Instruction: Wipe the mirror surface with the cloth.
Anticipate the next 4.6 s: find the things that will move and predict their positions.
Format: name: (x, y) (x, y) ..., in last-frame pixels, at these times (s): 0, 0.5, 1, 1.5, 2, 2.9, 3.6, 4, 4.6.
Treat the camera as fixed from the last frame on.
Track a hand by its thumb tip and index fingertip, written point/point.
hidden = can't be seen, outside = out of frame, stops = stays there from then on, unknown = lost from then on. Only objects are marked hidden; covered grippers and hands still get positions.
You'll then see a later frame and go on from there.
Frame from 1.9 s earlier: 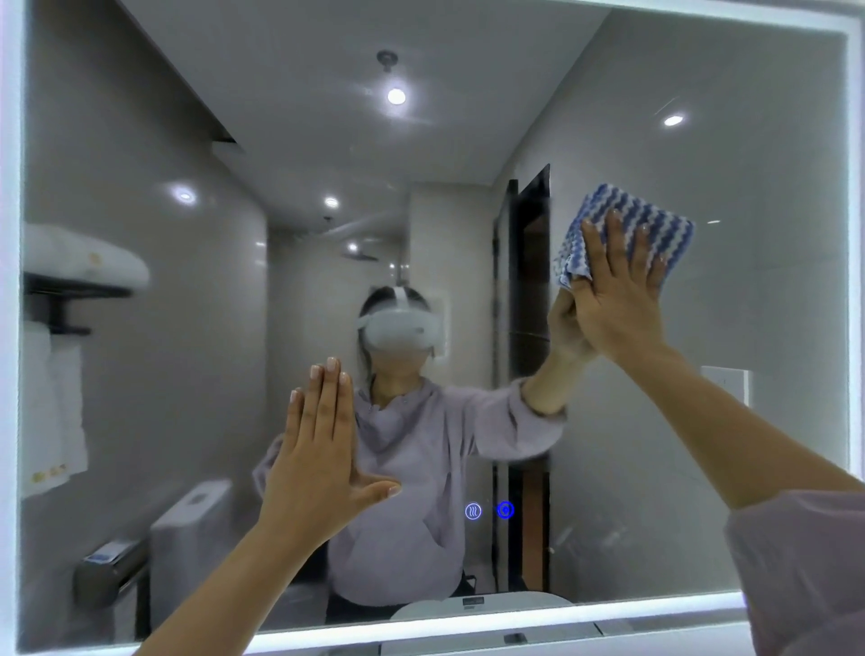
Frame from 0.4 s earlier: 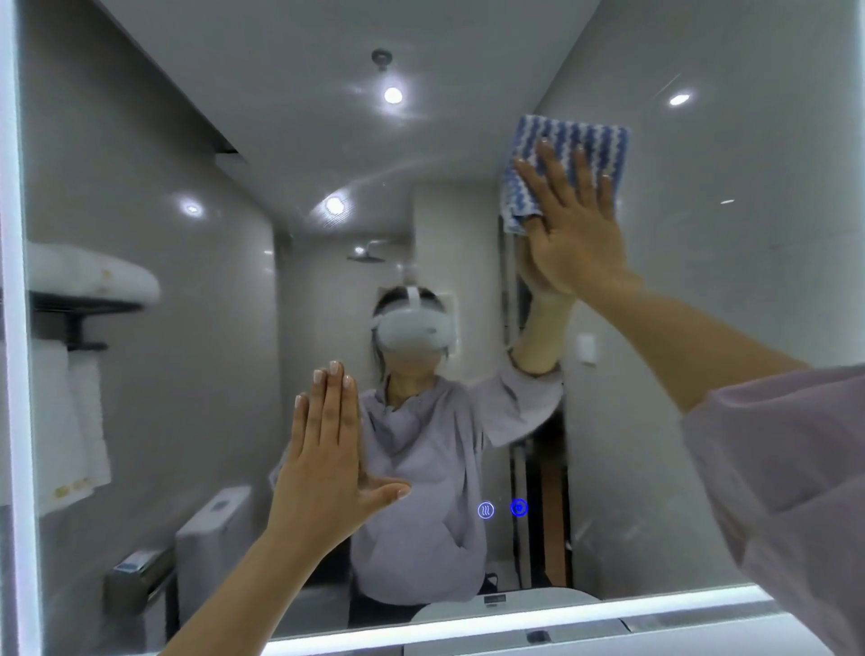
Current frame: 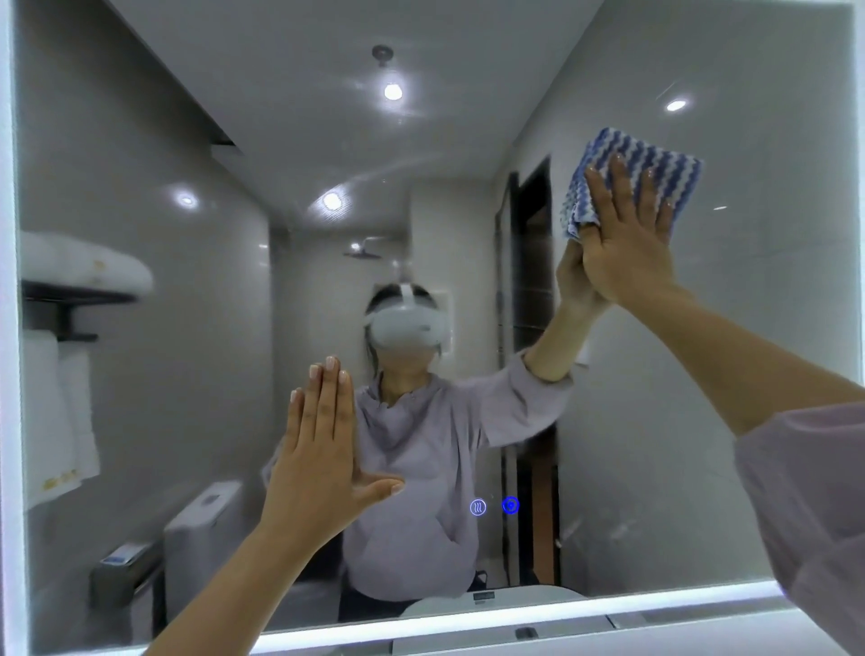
blue and white zigzag cloth: (631, 187) (439, 320) (450, 331) (645, 310) (599, 333) (480, 382) (719, 385) stops
left hand: (410, 483)/(338, 377) (406, 487)/(339, 378) (408, 485)/(338, 374) (416, 485)/(340, 371) (412, 481)/(338, 373) (402, 487)/(341, 374) (407, 483)/(339, 377) (407, 488)/(346, 373) (518, 445)/(467, 355)
right hand: (587, 219)/(596, 169) (405, 370)/(395, 315) (426, 374)/(409, 328) (607, 349)/(604, 300) (551, 364)/(561, 317) (452, 422)/(445, 372) (678, 421)/(683, 376) (669, 425)/(671, 375) (666, 428)/(683, 372)

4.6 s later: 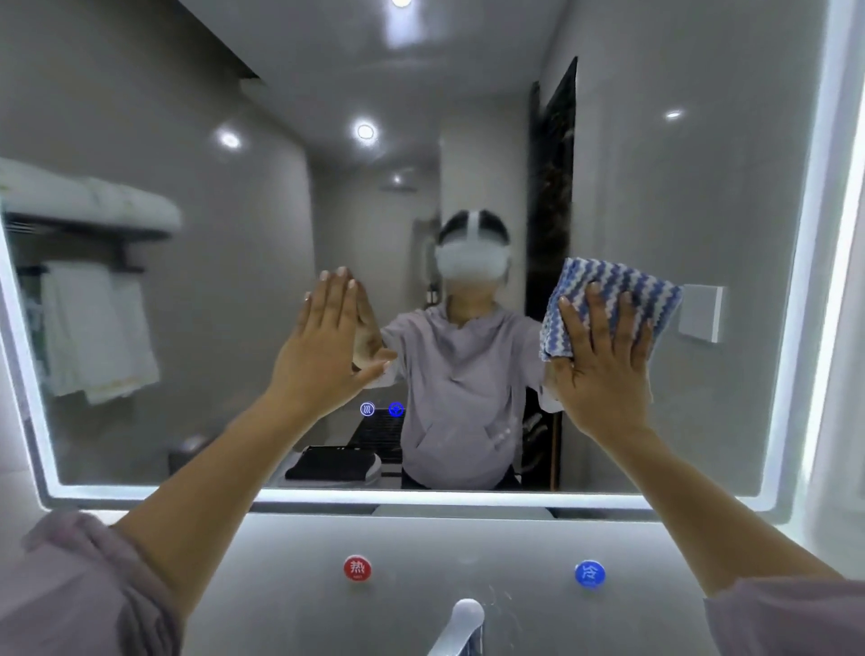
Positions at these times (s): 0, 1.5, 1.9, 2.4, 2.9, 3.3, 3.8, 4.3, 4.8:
blue and white zigzag cloth: (608, 310) (463, 432) (491, 432) (594, 440) (627, 445) (552, 433) (447, 425) (490, 422) (657, 432)
left hand: (391, 357)/(345, 276) (416, 361)/(361, 278) stops
right hand: (557, 351)/(571, 296) (430, 468)/(429, 422) (468, 467)/(460, 424) (566, 473)/(560, 428) (580, 471)/(602, 426) (511, 458)/(522, 413) (420, 469)/(410, 417) (463, 459)/(455, 414) (620, 460)/(625, 420)

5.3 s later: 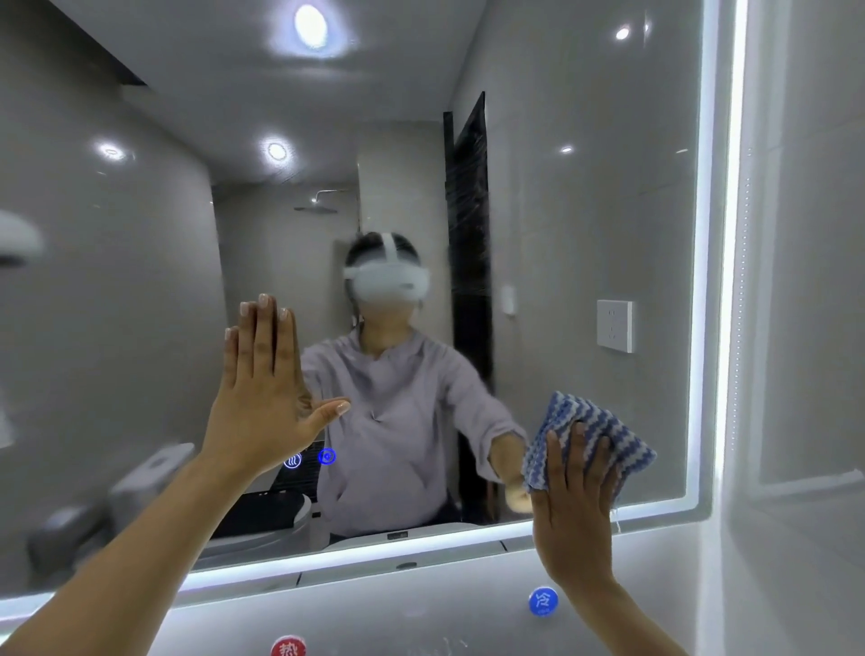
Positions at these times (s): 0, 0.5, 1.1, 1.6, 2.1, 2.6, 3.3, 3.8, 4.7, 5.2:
blue and white zigzag cloth: (585, 444) (438, 405) (492, 393) (602, 383) (550, 380) (397, 332) (581, 248) (493, 248) (574, 202) (535, 210)
right hand: (544, 472)/(556, 433) (403, 449)/(396, 396) (461, 433)/(452, 387) (565, 412)/(568, 369) (509, 417)/(514, 366) (374, 373)/(355, 326) (536, 280)/(545, 232) (446, 288)/(455, 231) (536, 239)/(541, 188) (488, 252)/(501, 192)

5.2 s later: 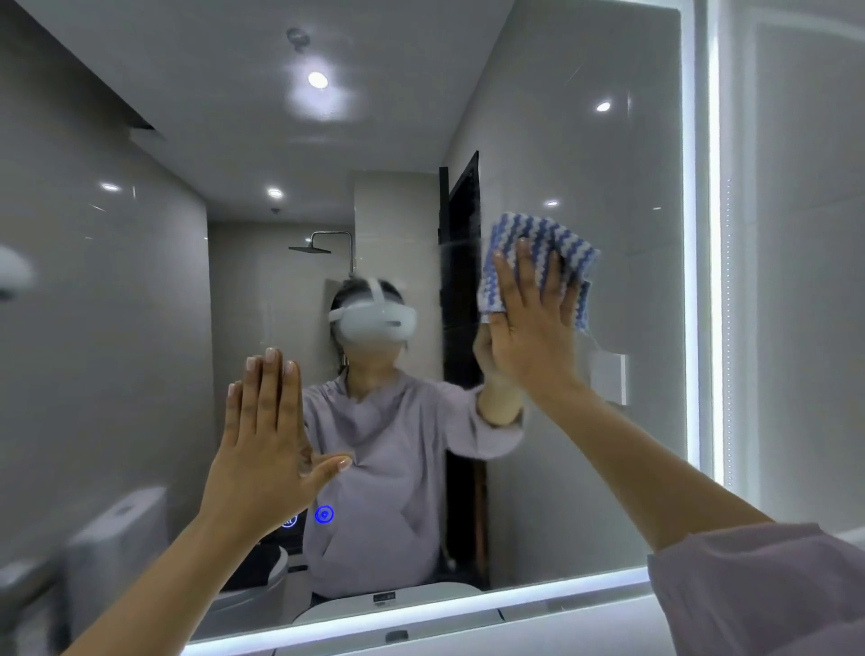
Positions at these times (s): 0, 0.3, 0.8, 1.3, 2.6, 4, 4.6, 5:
blue and white zigzag cloth: (537, 271) (395, 271) (408, 239) (584, 218) (425, 265) (400, 309) (511, 350) (592, 351)
right hand: (492, 308)/(505, 253) (362, 315)/(351, 263) (388, 286)/(369, 240) (548, 252)/(556, 204) (395, 307)/(389, 255) (352, 354)/(360, 296) (482, 385)/(478, 339) (553, 381)/(562, 338)

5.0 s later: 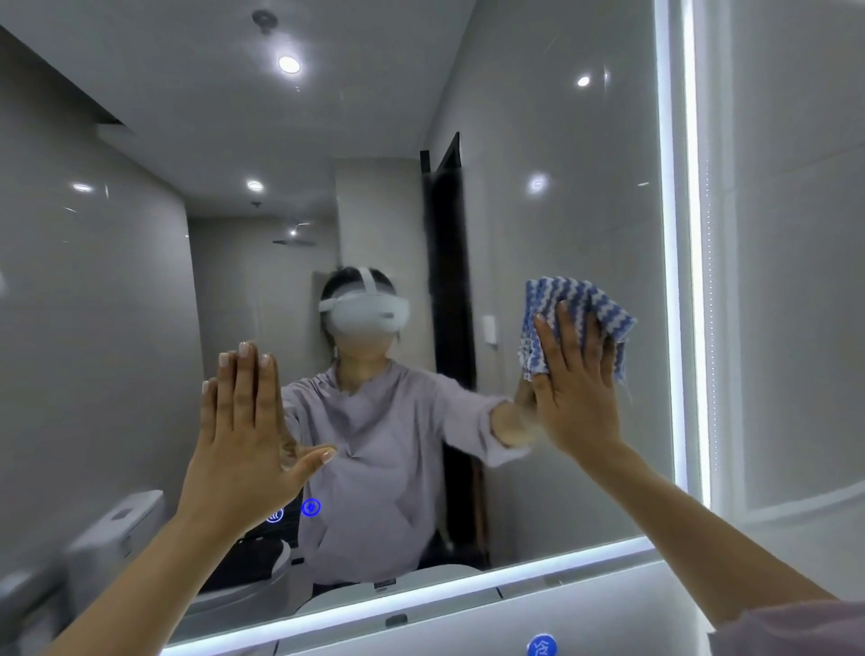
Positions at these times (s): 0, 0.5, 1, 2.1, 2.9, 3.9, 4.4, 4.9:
blue and white zigzag cloth: (574, 329) (372, 326) (367, 290) (473, 249) (390, 179) (401, 189) (293, 204) (367, 161)
right hand: (536, 361)/(544, 317) (337, 371)/(326, 320) (347, 335)/(328, 290) (433, 297)/(436, 240) (365, 231)/(349, 178) (365, 233)/(363, 172) (270, 256)/(246, 208) (339, 212)/(325, 157)

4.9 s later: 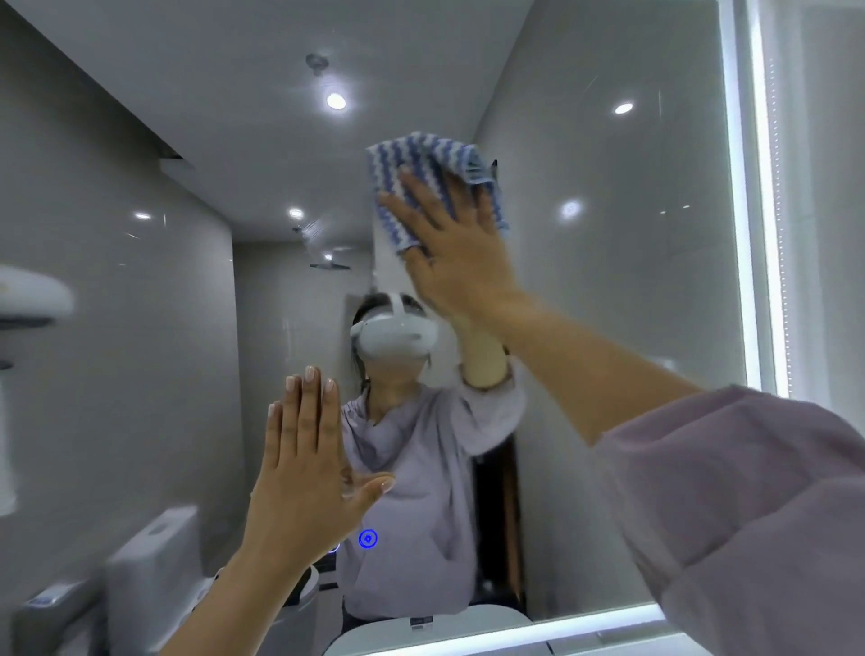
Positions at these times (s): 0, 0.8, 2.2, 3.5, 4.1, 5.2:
blue and white zigzag cloth: (434, 189) (603, 227) (622, 308) (611, 246) (713, 225) (636, 285)
left hand: (391, 476)/(322, 389) (394, 466)/(322, 388) (400, 473)/(320, 382) (522, 406)/(445, 315) (531, 403)/(450, 312) (531, 403)/(448, 315)
right hand: (404, 239)/(393, 186) (557, 262)/(571, 208) (590, 352)/(584, 301) (589, 293)/(569, 248) (664, 257)/(675, 205) (607, 324)/(595, 277)

